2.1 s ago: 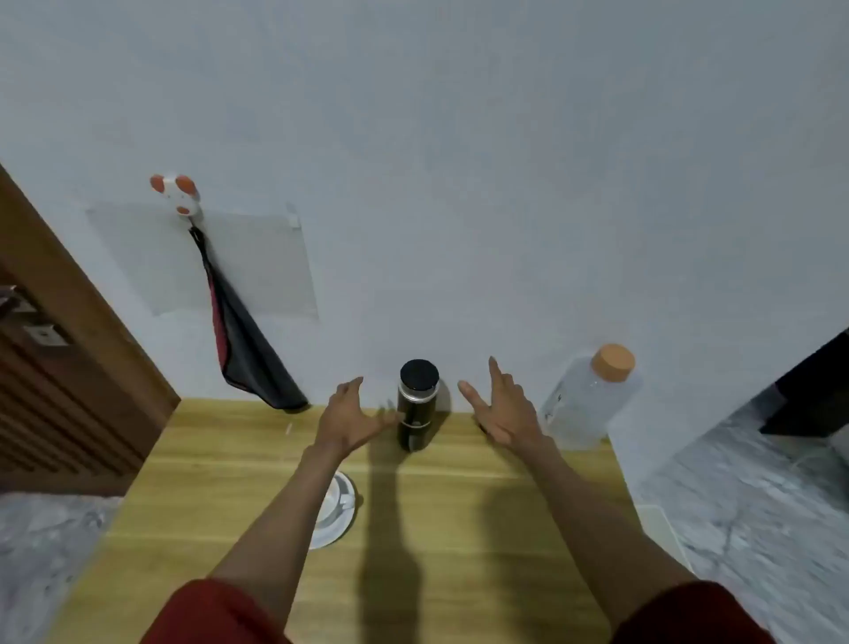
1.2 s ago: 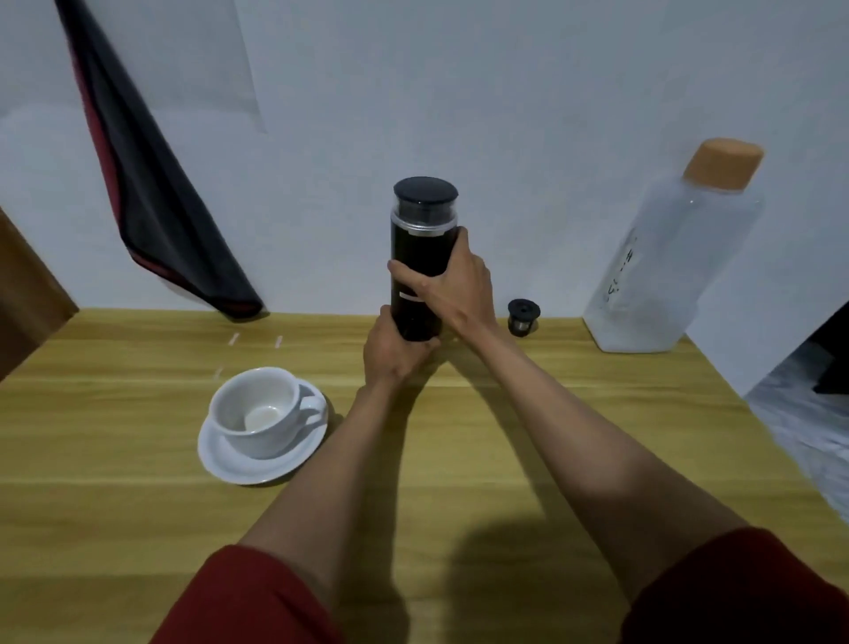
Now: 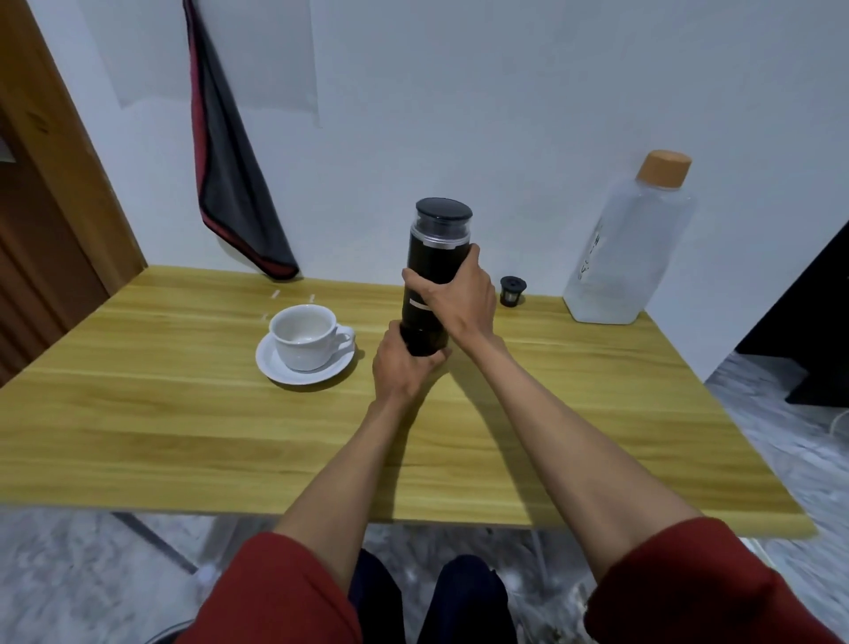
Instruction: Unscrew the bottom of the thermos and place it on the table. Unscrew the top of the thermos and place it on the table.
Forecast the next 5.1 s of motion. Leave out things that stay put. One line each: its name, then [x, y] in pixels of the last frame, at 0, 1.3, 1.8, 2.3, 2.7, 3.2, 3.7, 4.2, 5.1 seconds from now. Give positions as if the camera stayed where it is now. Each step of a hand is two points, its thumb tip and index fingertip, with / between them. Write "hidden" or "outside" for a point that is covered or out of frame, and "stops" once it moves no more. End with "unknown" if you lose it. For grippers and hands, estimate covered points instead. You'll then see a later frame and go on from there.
black cylindrical thermos body: [432, 276] [499, 305] [494, 295] [488, 291] [491, 294] [494, 293] [496, 294] [485, 290] [485, 292]
black thermos bottom section: hidden [483, 359] [472, 353] stops
translucent brown cup: [423, 348] [399, 320] stops
round black thermos lid: [443, 210] [511, 242] [511, 229] [510, 227] [501, 226] [513, 231] [505, 226] [498, 220] [494, 217]
left hand: [451, 348]/[416, 333] [459, 379]/[424, 359] [496, 357]/[476, 354] [491, 354]/[474, 348] [494, 364]/[477, 363] [490, 367]/[474, 365] [490, 364]/[472, 369] [491, 363]/[470, 362] [492, 363]/[474, 369]
right hand: [406, 273]/[451, 262] [470, 298]/[513, 287] [472, 291]/[491, 271] [482, 202]/[516, 234] [482, 230]/[514, 243] [492, 235]/[500, 239] [486, 219]/[515, 229] [473, 236]/[469, 222] [471, 235]/[470, 219]

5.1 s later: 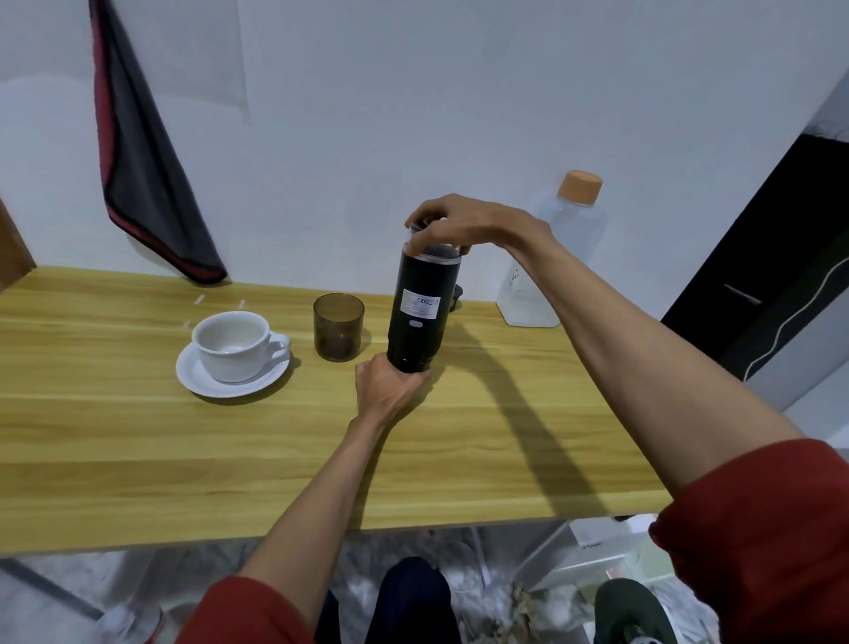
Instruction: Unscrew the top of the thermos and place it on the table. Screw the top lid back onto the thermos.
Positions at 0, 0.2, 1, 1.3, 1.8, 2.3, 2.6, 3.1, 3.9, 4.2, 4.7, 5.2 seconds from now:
black cylindrical thermos body: [423, 299] [427, 298] [526, 300] [545, 327] [543, 338] [541, 336] [534, 330] stops
black thermos bottom section: [410, 361] [411, 362] [409, 348] [412, 349] [410, 349] [410, 337] [403, 328] [403, 330] [408, 334] stops
round black thermos lid: [431, 226] [430, 229] [536, 238] [549, 268] [548, 283] [548, 282] [558, 293] stops
small black capsule: [456, 296] [456, 296] [456, 296] [456, 296] [456, 296] [456, 296] [456, 296] [445, 288] [420, 299] [414, 315] stops
left hand: [431, 368]/[414, 374] [432, 367]/[414, 376] [432, 365]/[415, 376] [434, 363]/[416, 372] [430, 365]/[413, 373] [431, 355]/[418, 363] [426, 347]/[415, 351] [423, 345]/[411, 350] [431, 350]/[415, 353] [428, 352]/[413, 354] [428, 349]/[413, 352] [427, 350]/[414, 360]
right hand: [409, 243]/[408, 227] [392, 238]/[422, 237] [514, 247]/[530, 247] [532, 274]/[549, 273] [528, 291]/[544, 289] [511, 289]/[543, 288] [462, 260]/[471, 247] [434, 296]/[443, 287] [411, 307]/[422, 302] [393, 307]/[437, 305] [401, 298]/[433, 306] [421, 282]/[449, 282]

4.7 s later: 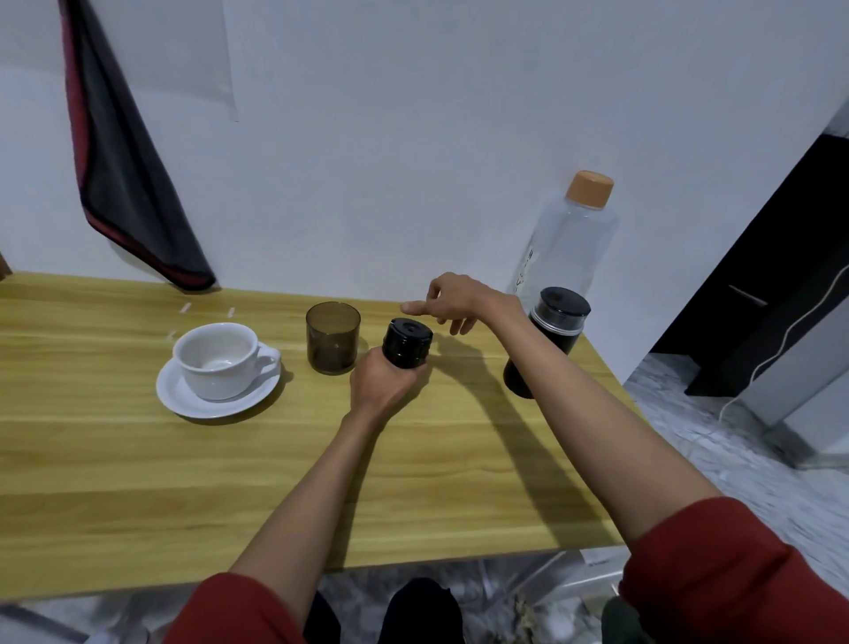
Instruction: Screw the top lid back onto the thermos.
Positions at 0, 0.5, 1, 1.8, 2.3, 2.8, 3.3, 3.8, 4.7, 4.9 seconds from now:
black cylindrical thermos body: [549, 345] [549, 345] [543, 357] [440, 288] [429, 298] stops
round black thermos lid: [565, 303] [565, 303] [526, 273] [448, 213] [437, 230] [443, 230] [448, 230] [452, 236] [458, 247] [460, 246]
right hand: [400, 307]/[434, 315] [421, 290]/[450, 290] [507, 306]/[536, 290] [436, 215]/[447, 228] [421, 231]/[438, 244] [413, 233]/[438, 242] [427, 234]/[427, 226] [424, 217]/[452, 244] [413, 216]/[465, 254] [435, 227]/[445, 242]

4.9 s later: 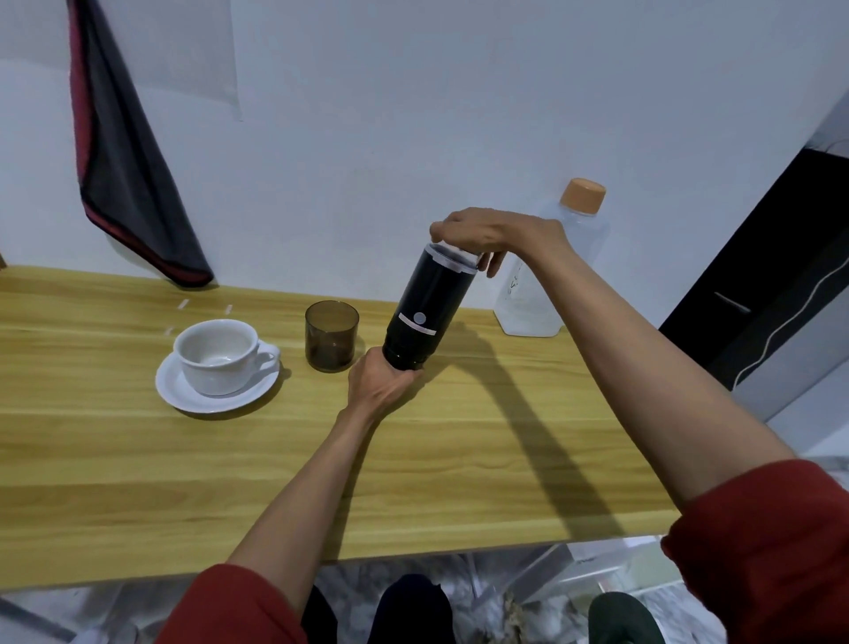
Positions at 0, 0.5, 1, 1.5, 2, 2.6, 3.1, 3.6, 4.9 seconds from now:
black cylindrical thermos body: [431, 297] [433, 299] [434, 298] [431, 299] [430, 304] [433, 304] [446, 312] [450, 296] [486, 317]
black thermos bottom section: [403, 359] [404, 357] [405, 357] [403, 358] [403, 359] [403, 357] [408, 360] [424, 348] [473, 360]
round black thermos lid: [459, 248] [464, 247] [465, 246] [457, 248] hidden hidden hidden [475, 232] [497, 259]
left hand: [421, 370]/[408, 374] [423, 368]/[409, 374] [423, 369]/[409, 371] [424, 368]/[408, 367] [424, 368]/[408, 369] [419, 369]/[405, 373] [418, 366]/[405, 372] [431, 375]/[410, 362] [437, 382]/[416, 351]
right hand: [435, 230]/[444, 244] [437, 238]/[439, 244] [436, 237]/[452, 254] [418, 233]/[442, 246] [421, 233]/[453, 251] [438, 238]/[457, 249] [472, 245]/[486, 265] [461, 230]/[475, 245] [480, 261]/[489, 256]

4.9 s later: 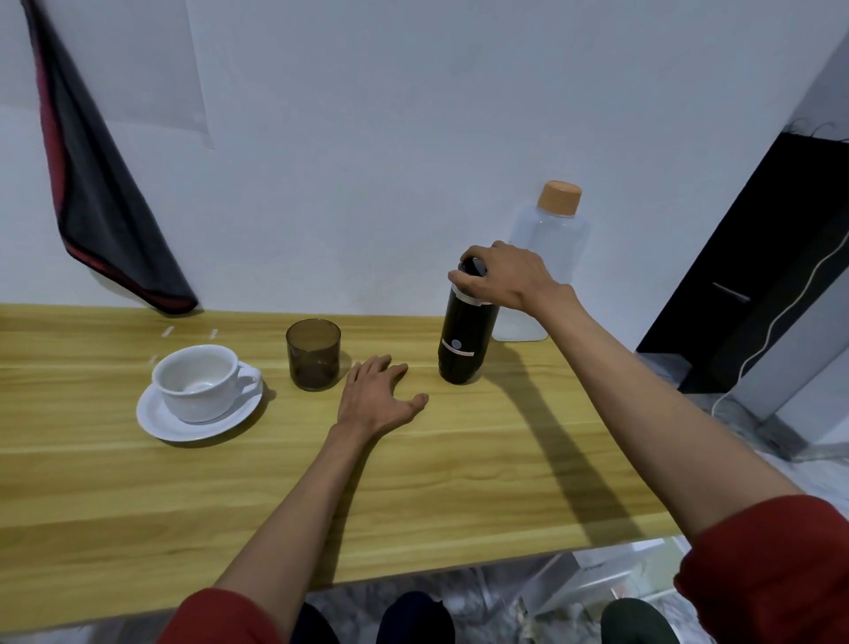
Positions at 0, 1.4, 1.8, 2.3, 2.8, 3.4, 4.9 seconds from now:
black cylindrical thermos body: [468, 325] [468, 327] [468, 326] [468, 324] [436, 267] [388, 305] [388, 307]
black thermos bottom section: [458, 370] [458, 371] [457, 371] [458, 372] [423, 317] [381, 359] [378, 362]
translucent brown cup: [314, 353] [332, 347] [389, 352] [384, 354] [386, 352] [387, 368] [382, 371]
round black thermos lid: [475, 267] [472, 269] [471, 269] [472, 270] [447, 201] [390, 231] [388, 236]
left hand: [424, 394]/[403, 364] [358, 347]/[306, 316] [419, 366]/[365, 309] [415, 368]/[357, 318] [415, 365]/[365, 333] [415, 367]/[364, 339] [413, 369]/[378, 345]
right hand: [457, 270]/[468, 265] [456, 277]/[467, 269] [456, 278]/[467, 268] [456, 276]/[469, 269] [428, 206]/[445, 202] [373, 238]/[390, 233] [371, 245]/[367, 243]

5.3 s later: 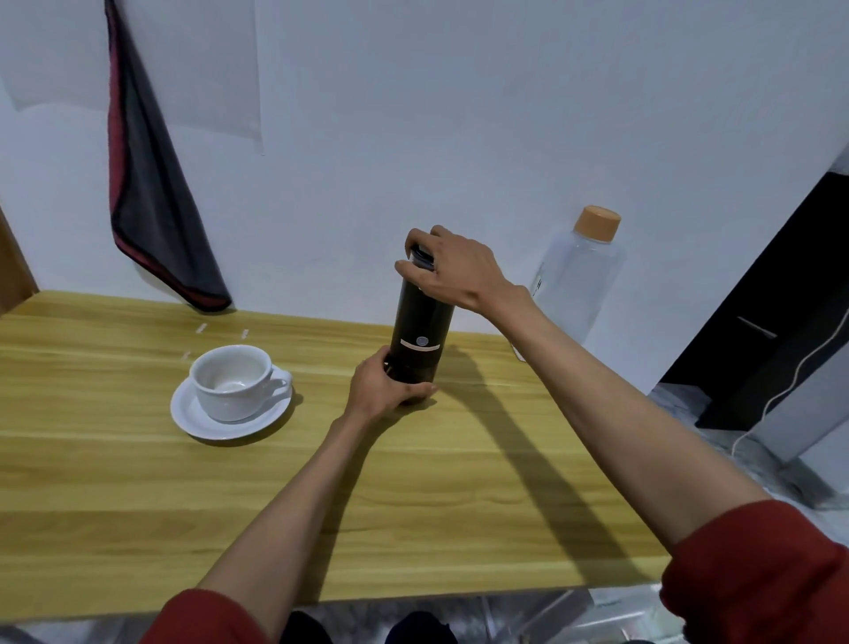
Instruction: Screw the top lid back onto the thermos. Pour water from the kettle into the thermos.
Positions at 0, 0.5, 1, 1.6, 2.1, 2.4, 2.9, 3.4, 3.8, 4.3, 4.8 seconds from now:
round black thermos lid: [424, 256] [424, 254] [423, 252] [471, 294] [505, 324] [462, 390] [472, 403] stops
clear water bottle with orange cap: [572, 284] [572, 284] [572, 284] [572, 284] [572, 284] [572, 284] [572, 284] [572, 284] [572, 284] [570, 293] [573, 309]
left hand: [437, 391]/[408, 356] [434, 390]/[409, 351] [457, 322]/[422, 293] [455, 324]/[421, 297] [457, 323]/[421, 297] [457, 324]/[420, 299] [430, 405]/[375, 391] [523, 406]/[491, 394] [568, 316]/[528, 291] [574, 300]/[546, 282] [575, 317]/[551, 298]
right hand: [403, 260]/[415, 258] [401, 261]/[421, 255] [414, 241]/[430, 249] [446, 207]/[445, 235] [493, 308]/[490, 319] [442, 398]/[461, 363] [465, 424]/[490, 380] [562, 399]/[591, 360] [600, 284]/[634, 267] [627, 244]/[608, 262] [633, 259]/[614, 276]

